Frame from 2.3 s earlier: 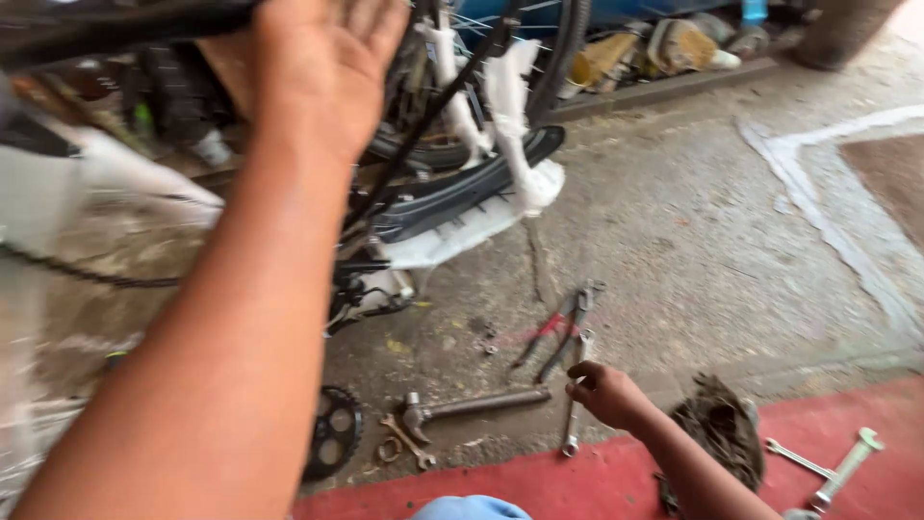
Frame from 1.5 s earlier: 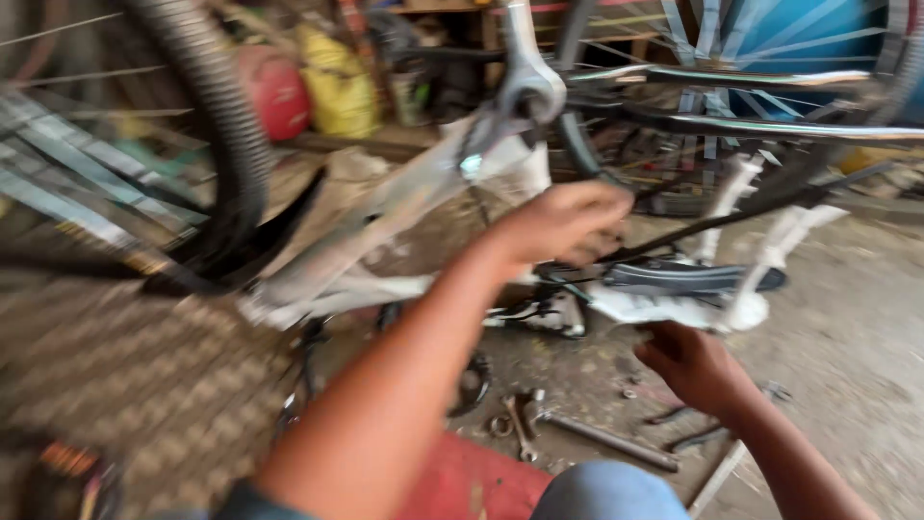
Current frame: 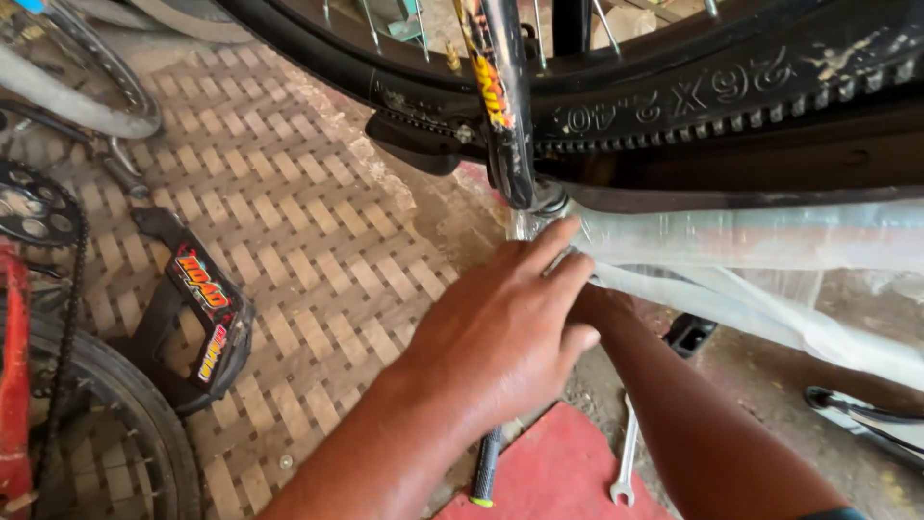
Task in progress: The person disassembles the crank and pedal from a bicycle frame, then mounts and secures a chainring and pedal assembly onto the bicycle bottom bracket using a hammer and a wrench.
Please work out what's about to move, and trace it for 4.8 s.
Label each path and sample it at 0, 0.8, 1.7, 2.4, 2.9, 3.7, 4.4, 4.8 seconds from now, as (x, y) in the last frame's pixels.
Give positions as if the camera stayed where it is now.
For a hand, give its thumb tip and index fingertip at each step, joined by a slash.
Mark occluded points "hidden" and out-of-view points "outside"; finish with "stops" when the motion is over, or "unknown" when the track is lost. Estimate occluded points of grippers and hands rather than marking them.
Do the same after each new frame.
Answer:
small silver wrench: hidden hidden (543, 366) hidden outside hidden hidden hidden
left hand: (586, 341)/(570, 265) (664, 346)/(628, 271) (780, 256)/(738, 159) unknown
right hand: (562, 268)/(551, 243) (561, 355)/(552, 323) (565, 383)/(548, 366) unknown

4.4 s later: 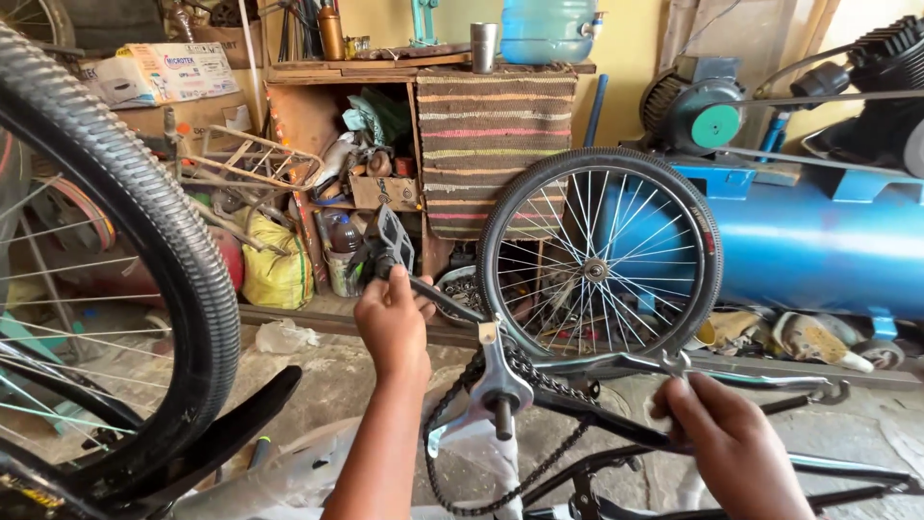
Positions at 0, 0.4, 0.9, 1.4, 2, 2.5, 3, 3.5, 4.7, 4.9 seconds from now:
small silver wrench: (676, 370) (557, 277) (540, 294) (538, 294) (538, 291) (546, 277) (504, 305) (499, 310) stops
left hand: (398, 269)/(413, 283) (411, 284)/(420, 285) (460, 292)/(469, 308) (480, 300)/(487, 319) (473, 299)/(474, 324) (471, 297)/(475, 319) (463, 292)/(458, 332) (466, 290)/(452, 329) (465, 290)/(455, 327) (463, 292)/(453, 334)
right hand: (675, 385)/(659, 399) (551, 270)/(548, 278) (558, 282)/(560, 261) (555, 286)/(560, 264) (557, 282)/(560, 267) (563, 263)/(566, 251) (509, 294)/(505, 302) (499, 300)/(495, 299) (508, 303)/(495, 298) (517, 316)/(508, 311)

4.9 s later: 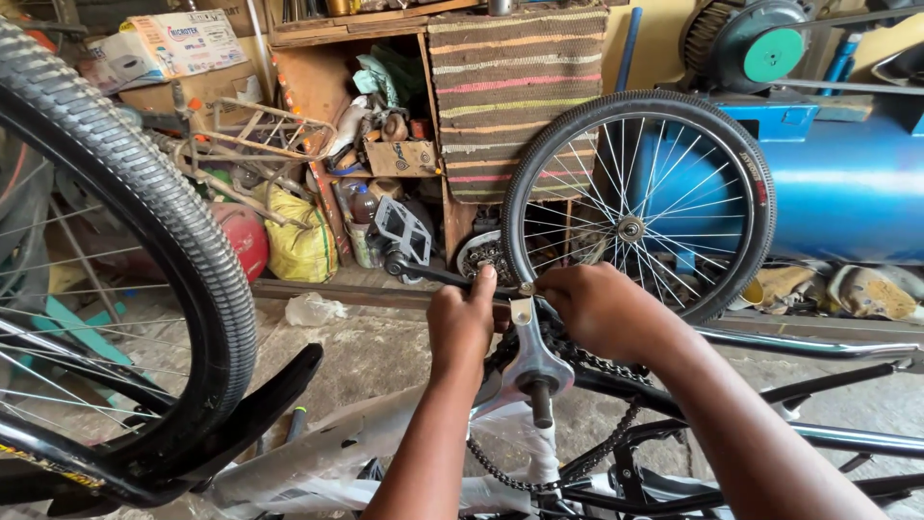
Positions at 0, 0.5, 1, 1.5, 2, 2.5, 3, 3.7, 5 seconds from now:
small silver wrench: (528, 289) (533, 280) (527, 287) (531, 283) (527, 288) (544, 270) (529, 282) (531, 282) (540, 283)
right hand: (552, 293)/(542, 287) (550, 275)/(531, 270) (538, 280)/(530, 276) (542, 275)/(529, 275) (530, 274)/(523, 275) (555, 269)/(552, 277) (535, 271)/(529, 279) (543, 288)/(541, 279) (548, 283)/(560, 293)

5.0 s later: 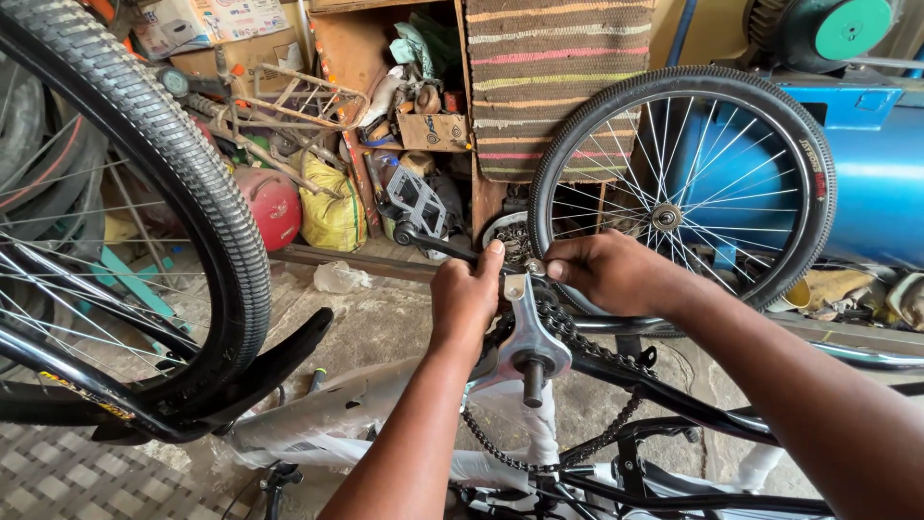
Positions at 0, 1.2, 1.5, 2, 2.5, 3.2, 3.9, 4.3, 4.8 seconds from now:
left hand: (499, 243)/(489, 290) (486, 236)/(486, 281) (487, 237)/(485, 289) (483, 236)/(477, 274) (484, 235)/(478, 276) (483, 238)/(478, 281) (487, 239)/(488, 287) (491, 236)/(485, 284) (492, 224)/(477, 264)
right hand: (545, 268)/(558, 279) (543, 265)/(534, 257) (540, 266)/(552, 266) (545, 271)/(560, 289) (531, 246)/(542, 261) (532, 262)/(532, 265) (541, 260)/(540, 253) (547, 263)/(560, 267) (550, 274)/(575, 299)

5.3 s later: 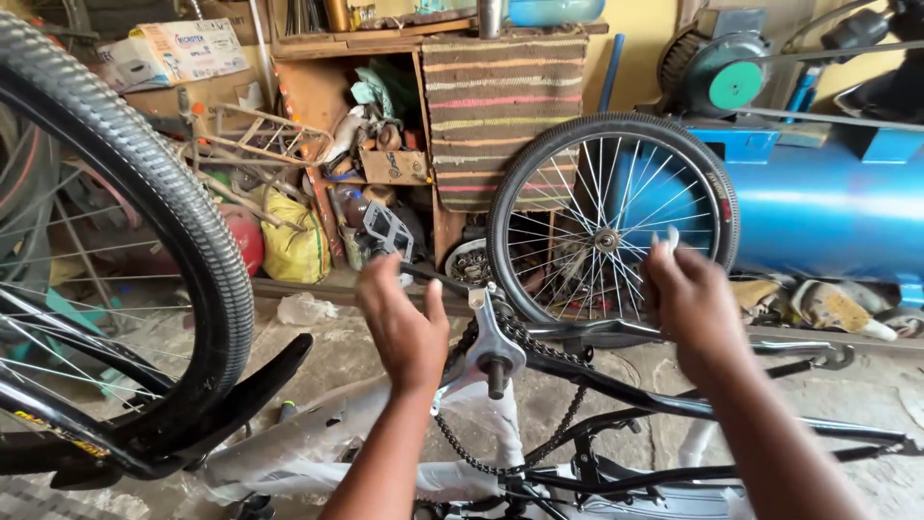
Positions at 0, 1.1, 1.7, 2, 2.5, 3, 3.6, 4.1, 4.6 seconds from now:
small silver wrench: (664, 248) (685, 337) (682, 345) (690, 341) (687, 340) (689, 346) (678, 340) (670, 280) (541, 360)
black crank arm with pedal: (404, 257) (496, 316) (571, 309) (594, 250) (583, 222) (495, 184) (541, 194) (596, 239) (596, 239)
left hand: (435, 276)/(394, 260) (509, 292)/(495, 316) (591, 301)/(556, 318) (575, 269)/(583, 265) (570, 246)/(569, 265) (485, 205)/(507, 225) (521, 251)/(527, 287) (494, 253)/(500, 275) (470, 365)/(473, 373)
right hand: (653, 247)/(642, 279) (711, 311)/(686, 316) (715, 308)/(680, 313) (720, 306)/(681, 315) (716, 308)/(680, 314) (721, 313)/(686, 319) (707, 300)/(672, 310) (661, 289)/(652, 314) (519, 381)/(531, 390)

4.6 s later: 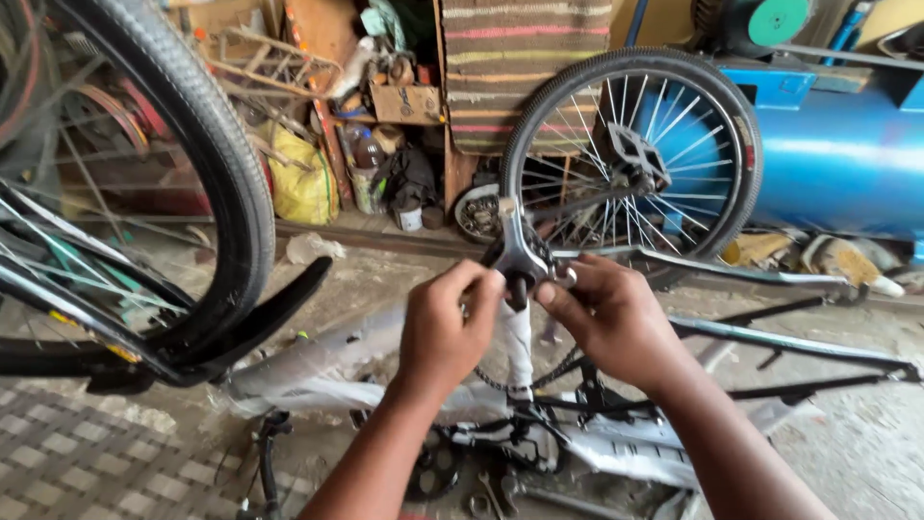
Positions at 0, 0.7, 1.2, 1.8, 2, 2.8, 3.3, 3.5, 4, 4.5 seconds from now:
small silver wrench: (563, 274) (436, 437) (441, 446) hidden hidden hidden hidden hidden hidden hidden
chainring with crank and pedal: (433, 469) (433, 469) (420, 435) (393, 463) (377, 465) (382, 375) (523, 293) (523, 300) (505, 302) (494, 300)
left hand: (495, 279)/(496, 288) (421, 453)/(420, 456) (427, 433)/(414, 429) (385, 452)/(381, 442) (372, 453)/(370, 457) (348, 335)/(361, 328) (511, 275)/(495, 257) (514, 279)/(497, 263) (468, 295)/(452, 288) (465, 295)/(450, 288)
right hand: (542, 292)/(551, 304) (489, 306)/(520, 271) (488, 296)/(520, 263) (484, 296)/(503, 260) (478, 293)/(489, 260) (522, 325)/(542, 247) (607, 272)/(591, 258) (586, 299)/(591, 274) (559, 268)/(564, 255) (515, 327)/(571, 231)

